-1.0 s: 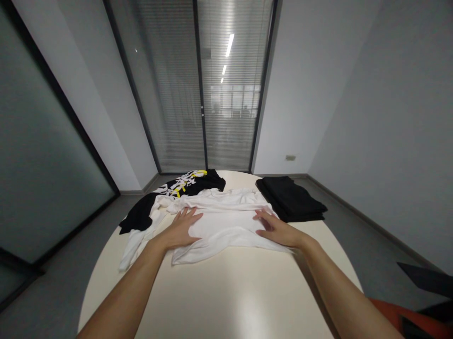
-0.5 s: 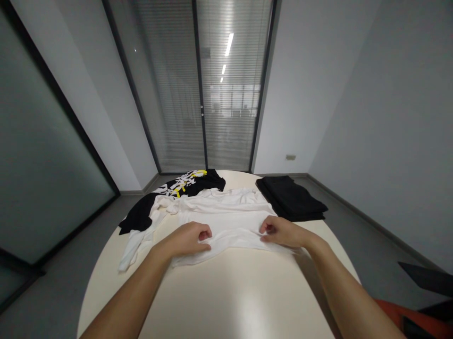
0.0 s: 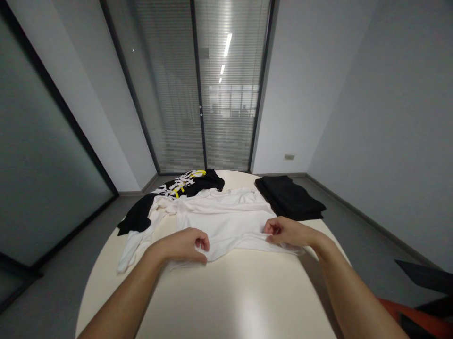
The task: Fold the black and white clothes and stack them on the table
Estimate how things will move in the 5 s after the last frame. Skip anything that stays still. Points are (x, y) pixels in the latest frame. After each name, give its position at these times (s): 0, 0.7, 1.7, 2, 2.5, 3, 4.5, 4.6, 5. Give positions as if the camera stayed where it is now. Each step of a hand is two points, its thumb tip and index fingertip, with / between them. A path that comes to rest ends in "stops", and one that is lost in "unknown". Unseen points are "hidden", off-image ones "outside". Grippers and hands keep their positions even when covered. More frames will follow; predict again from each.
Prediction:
white T-shirt: (227, 221) (226, 225) (227, 224) (227, 224) (226, 224) (226, 226) (222, 229) (223, 228) (225, 224)
left hand: (204, 263)/(207, 253) (198, 261)/(193, 263) (209, 268)/(210, 263) (207, 266)/(209, 264) (209, 267)/(208, 264) (220, 256)/(223, 239) (183, 228)/(183, 221) (183, 225)/(187, 218) (189, 222)/(189, 218)
right hand: (269, 242)/(270, 237) (265, 255)/(270, 255) (277, 265)/(273, 259) (276, 266)/(273, 259) (276, 260)/(276, 259) (266, 252)/(262, 242) (252, 223)/(251, 219) (254, 221)/(252, 217) (254, 217)/(251, 215)

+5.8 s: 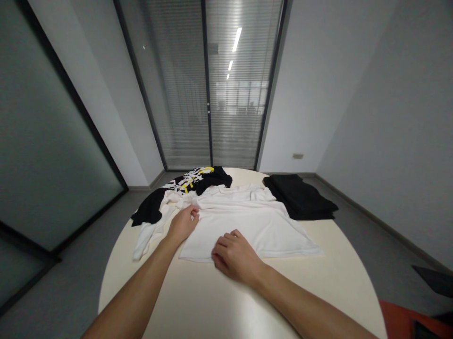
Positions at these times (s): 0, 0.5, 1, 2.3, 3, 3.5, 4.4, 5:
white T-shirt: (234, 219) (233, 220) (232, 221) (232, 222) (233, 222) (236, 222) (236, 225) (236, 233)
left hand: (196, 215)/(198, 212) (191, 215)/(193, 212) (190, 214)/(192, 210) (189, 214)/(191, 211) (211, 231)/(212, 217) (225, 253)/(227, 226) (222, 229)/(221, 212) (222, 247)/(218, 223)
right hand: (215, 256)/(216, 258) (213, 268)/(211, 263) (216, 267)/(215, 267) (188, 282)/(181, 278) (241, 273)/(235, 270) (284, 269)/(273, 258) (261, 219)/(256, 214) (263, 234)/(262, 218)

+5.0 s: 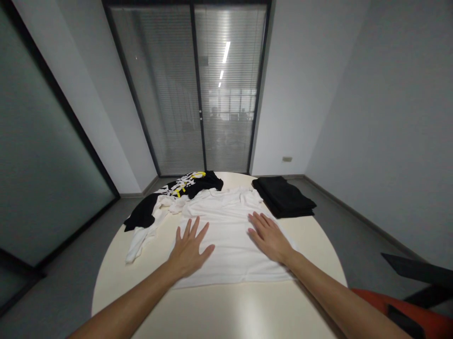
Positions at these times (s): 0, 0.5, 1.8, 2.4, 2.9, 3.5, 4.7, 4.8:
white T-shirt: (225, 232) (226, 241) (224, 253) (225, 252) (225, 249) (225, 257) (223, 243) (223, 242)
left hand: (212, 245)/(208, 224) (212, 256)/(206, 233) (207, 220)/(206, 209) (212, 211)/(205, 209) (205, 206)/(204, 204) (203, 222)/(199, 214) (209, 212)/(206, 205) (209, 212)/(206, 205)
right hand: (250, 231)/(249, 217) (247, 243)/(248, 228) (247, 217)/(245, 209) (240, 214)/(246, 212) (246, 206)/(248, 211) (245, 220)/(248, 211) (243, 192)/(246, 191) (245, 190)/(247, 188)

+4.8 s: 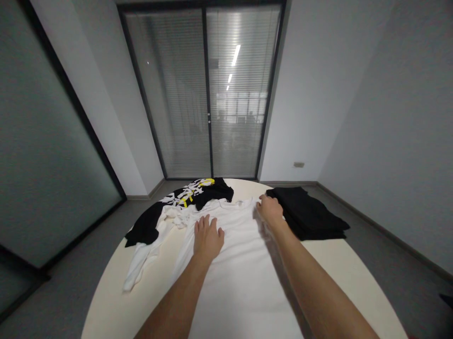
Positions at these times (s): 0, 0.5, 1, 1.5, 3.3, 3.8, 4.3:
left hand: (219, 229)/(216, 219) (218, 229)/(216, 219) (216, 208)/(214, 202) (217, 204)/(219, 201) (232, 219)/(226, 209) stops

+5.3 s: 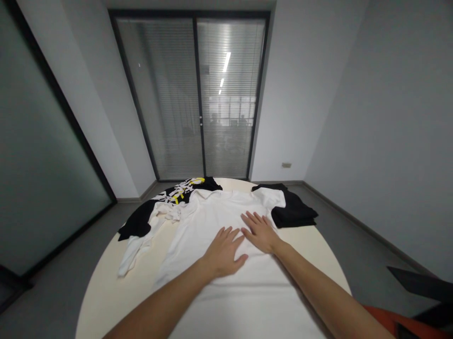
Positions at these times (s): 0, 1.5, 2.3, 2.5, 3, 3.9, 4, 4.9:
white T-shirt: (226, 256) (221, 251) stops
left hand: (246, 255)/(245, 237) (177, 198)/(177, 200) (170, 200)/(170, 194) (169, 191)/(167, 186) unknown
right hand: (242, 230)/(242, 215) (234, 210)/(235, 213) (234, 211)/(234, 213) (234, 211)/(234, 213) (234, 212)/(234, 213) (232, 215)/(234, 210) (231, 216)/(234, 207) (235, 217)/(242, 206)

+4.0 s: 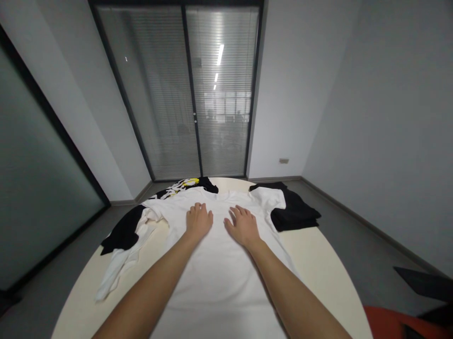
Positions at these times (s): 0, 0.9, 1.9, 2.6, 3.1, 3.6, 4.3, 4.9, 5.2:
left hand: (209, 212)/(205, 205) (213, 220)/(215, 216) (217, 229)/(212, 216) (218, 230)/(212, 215) unknown
right hand: (227, 221)/(231, 211) (231, 221)/(239, 209) (238, 218)/(241, 211) (235, 211)/(240, 205) (250, 198)/(250, 196) (272, 195)/(278, 192) (251, 196)/(252, 192) (238, 220)/(241, 209) (239, 217)/(240, 204)

